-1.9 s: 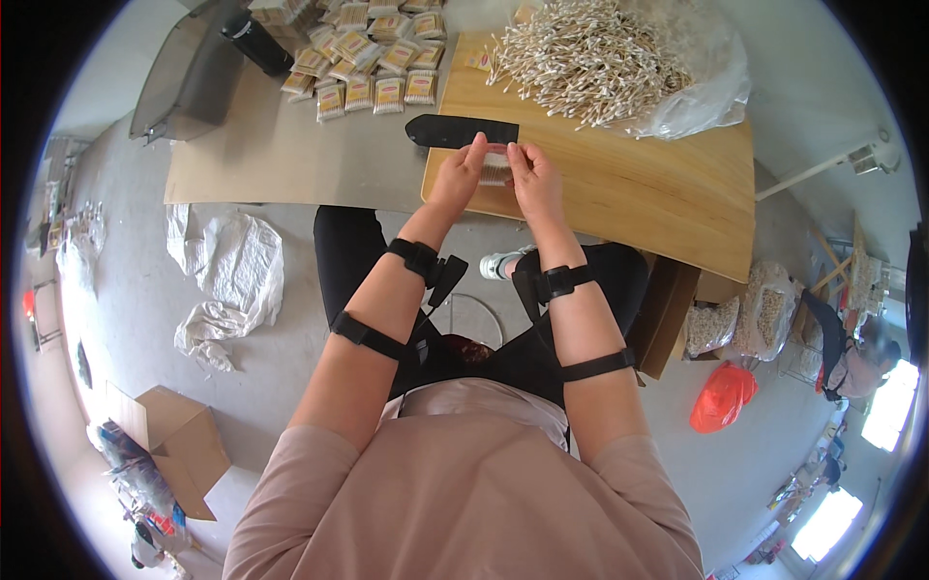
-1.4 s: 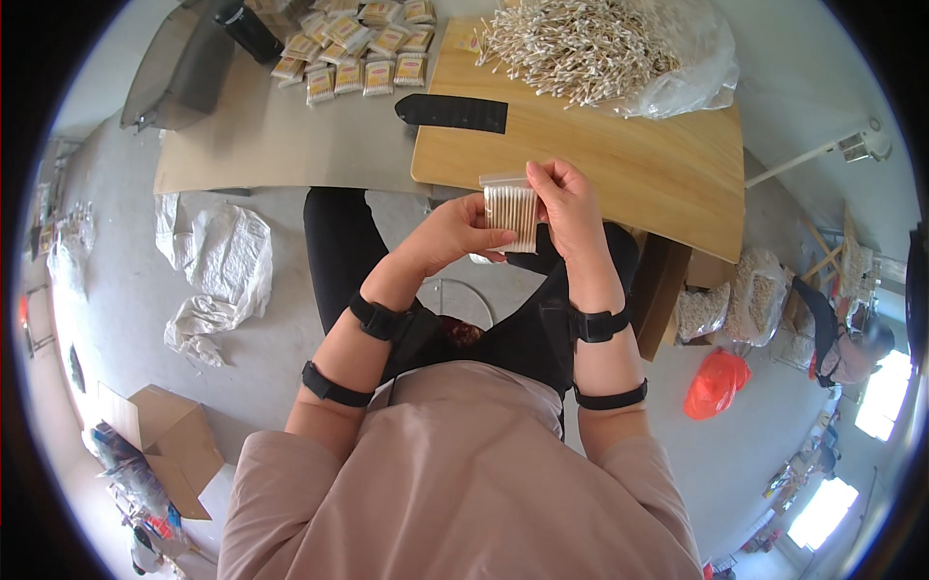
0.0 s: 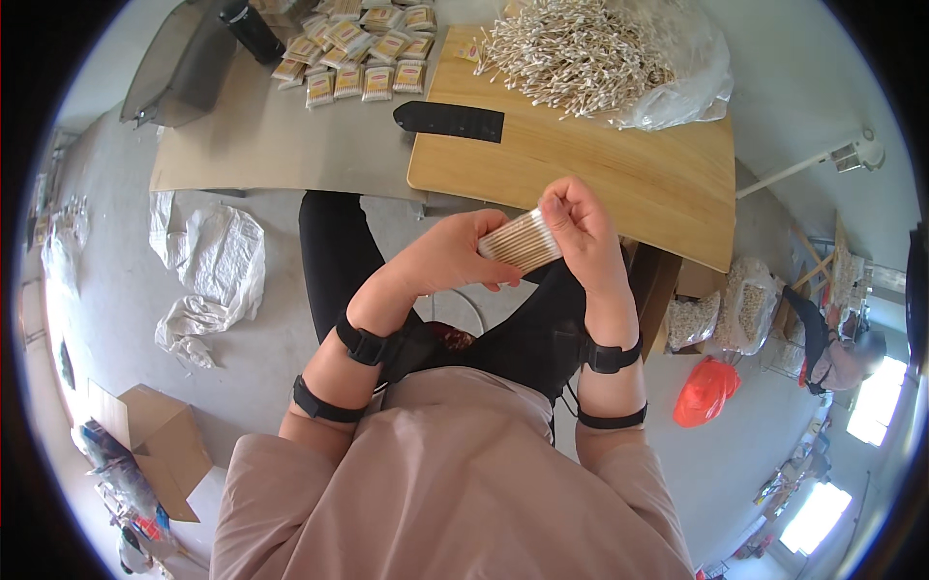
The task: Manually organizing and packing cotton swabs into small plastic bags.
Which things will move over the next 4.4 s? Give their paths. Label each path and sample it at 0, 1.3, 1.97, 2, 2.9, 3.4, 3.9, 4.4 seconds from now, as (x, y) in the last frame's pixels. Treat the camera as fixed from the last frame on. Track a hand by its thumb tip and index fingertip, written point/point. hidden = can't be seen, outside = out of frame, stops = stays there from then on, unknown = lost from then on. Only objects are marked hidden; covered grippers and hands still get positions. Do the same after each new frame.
small plastic bag filled with cotton swabs: (520, 242) (542, 235) (536, 231) (538, 231) (493, 190) (489, 185) (491, 180) (493, 222)
left hand: (520, 271)/(518, 242) (568, 278)/(548, 177) (558, 273)/(540, 173) (558, 272)/(539, 172) (492, 178)/(494, 171) (479, 171)/(488, 168) (483, 165)/(488, 165) (490, 209)/(481, 207)
right hand: (551, 194)/(550, 210) (544, 187)/(526, 194) (537, 185)/(515, 186) (536, 184)/(514, 185) (495, 175)/(497, 172) (496, 177)/(507, 183) (496, 166)/(499, 173) (502, 204)/(505, 209)

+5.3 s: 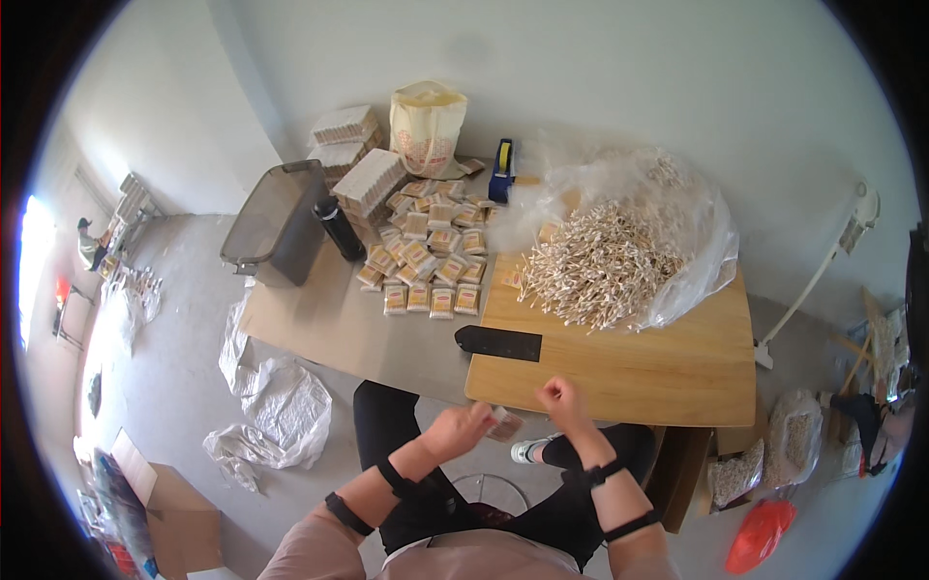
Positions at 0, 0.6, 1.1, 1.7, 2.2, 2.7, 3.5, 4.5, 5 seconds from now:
small plastic bag filled with cotton swabs: (502, 425) (437, 216) (454, 216) stops
empty small clear plastic bag: hidden hidden hidden (532, 341) (510, 391) (510, 405) (523, 415) (471, 370) (451, 352)
left hand: (491, 423)/(483, 419) (449, 226)/(445, 234) (519, 267)/(512, 250) (525, 378)/(527, 342) (518, 406)/(515, 404) (518, 416)/(517, 417) (521, 425)/(516, 423) (494, 404)/(496, 384) (451, 357)/(451, 333)
right hand: (536, 391)/(544, 396) (563, 359)/(569, 362) (566, 363)/(572, 364) (561, 358)/(562, 360) (527, 411)/(527, 396) (523, 424)/(521, 405) (534, 423)/(529, 418) (489, 410)/(486, 401) (580, 367)/(581, 354)

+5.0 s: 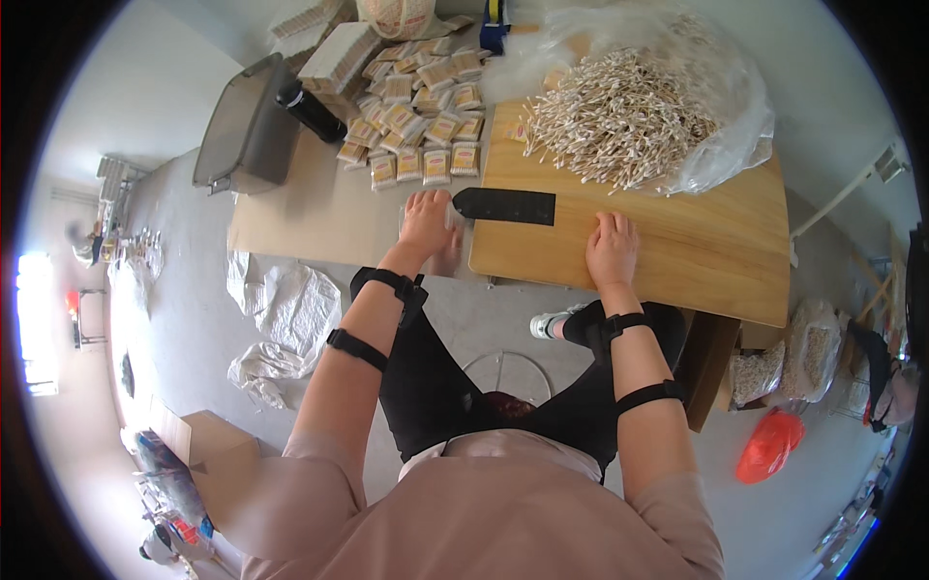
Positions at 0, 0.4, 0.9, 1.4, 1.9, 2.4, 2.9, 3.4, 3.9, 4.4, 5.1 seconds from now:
empty small clear plastic bag: (451, 220) (445, 209) (477, 200) (492, 201) (491, 202) (477, 202) stops
small bunch of wooden cotton swabs: hidden hidden hidden hidden hidden hidden (617, 176) (565, 196) (565, 201) stops
left hand: (451, 226)/(448, 199) (443, 219)/(440, 192) (464, 202)/(478, 183) (480, 221)/(504, 176) (490, 222)/(500, 178) (542, 226)/(531, 191) (546, 230)/(539, 201) (546, 224)/(537, 196) (540, 226)/(542, 209) (533, 222)/(539, 207) unknown
right hand: (600, 231)/(600, 216) (596, 232)/(598, 218) (594, 230)/(598, 216) (593, 229)/(597, 219) (594, 226)/(597, 217) (596, 224)/(602, 204) (605, 200)/(612, 177) (560, 234)/(563, 206) (595, 228)/(597, 206) (592, 231)/(589, 213) (593, 228)/(593, 223)

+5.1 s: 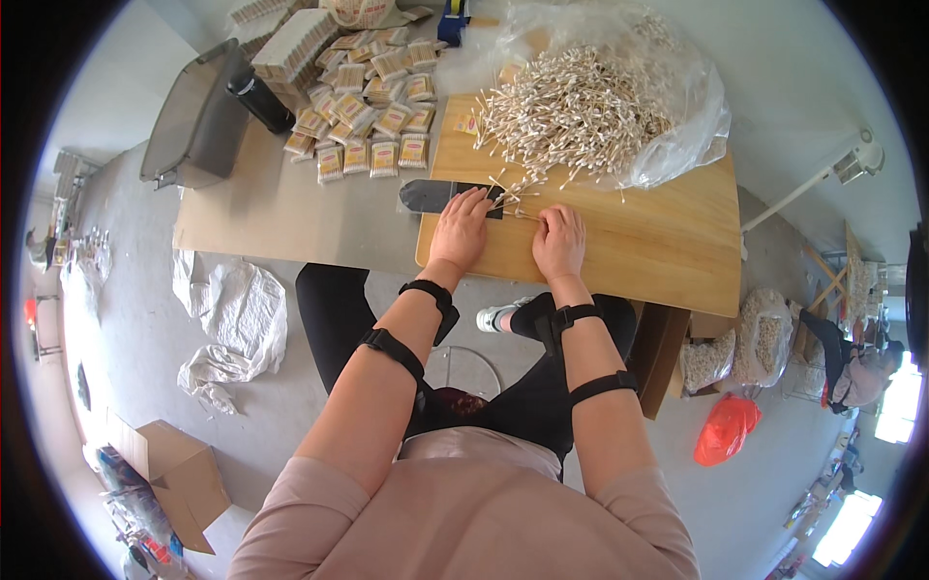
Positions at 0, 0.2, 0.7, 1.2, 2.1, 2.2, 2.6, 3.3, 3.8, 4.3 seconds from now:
small bunch of wooden cotton swabs: (512, 200) (512, 202) (515, 202) (514, 200) (515, 209) (515, 209) (511, 233) stops
right hand: (543, 223)/(543, 219) (539, 225)/(540, 221) (555, 223)/(556, 219) (545, 237)/(545, 232) (524, 240)/(527, 236) (524, 240)/(527, 237) (521, 243)/(524, 239) (521, 217)/(525, 215) (549, 230)/(552, 227) (574, 229)/(580, 227)

